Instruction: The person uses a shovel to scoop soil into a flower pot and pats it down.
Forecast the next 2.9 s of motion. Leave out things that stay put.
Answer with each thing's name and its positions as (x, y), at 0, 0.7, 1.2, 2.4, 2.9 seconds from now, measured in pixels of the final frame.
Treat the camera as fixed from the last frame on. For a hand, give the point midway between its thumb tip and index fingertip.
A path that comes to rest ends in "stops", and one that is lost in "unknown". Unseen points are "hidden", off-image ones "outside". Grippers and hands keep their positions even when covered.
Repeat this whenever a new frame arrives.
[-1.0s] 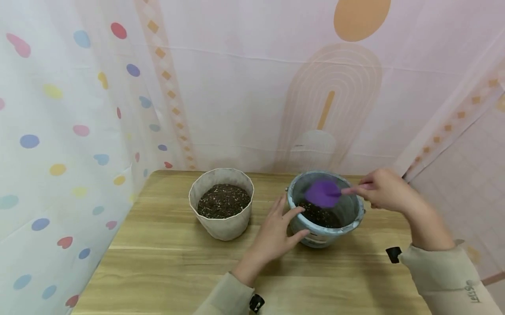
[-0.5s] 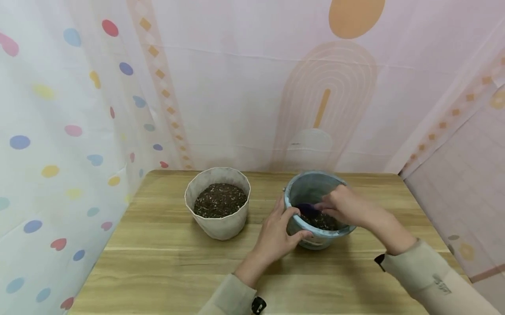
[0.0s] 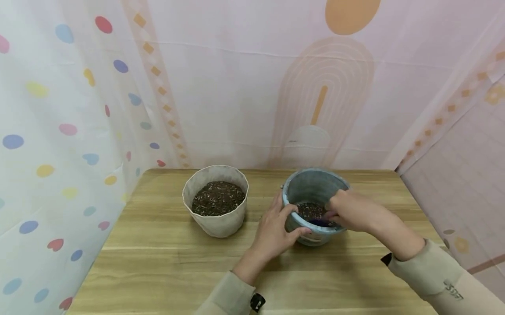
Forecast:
purple shovel with pink handle: (326, 221) (332, 205) (339, 224) (333, 204) (331, 200)
blue plastic bucket: (316, 207) (325, 208) (327, 210) (313, 209) (311, 208)
left hand: (291, 220) (295, 227) (301, 231) (287, 222) (279, 218)
right hand: (316, 219) (325, 203) (331, 222) (342, 207) (340, 203)

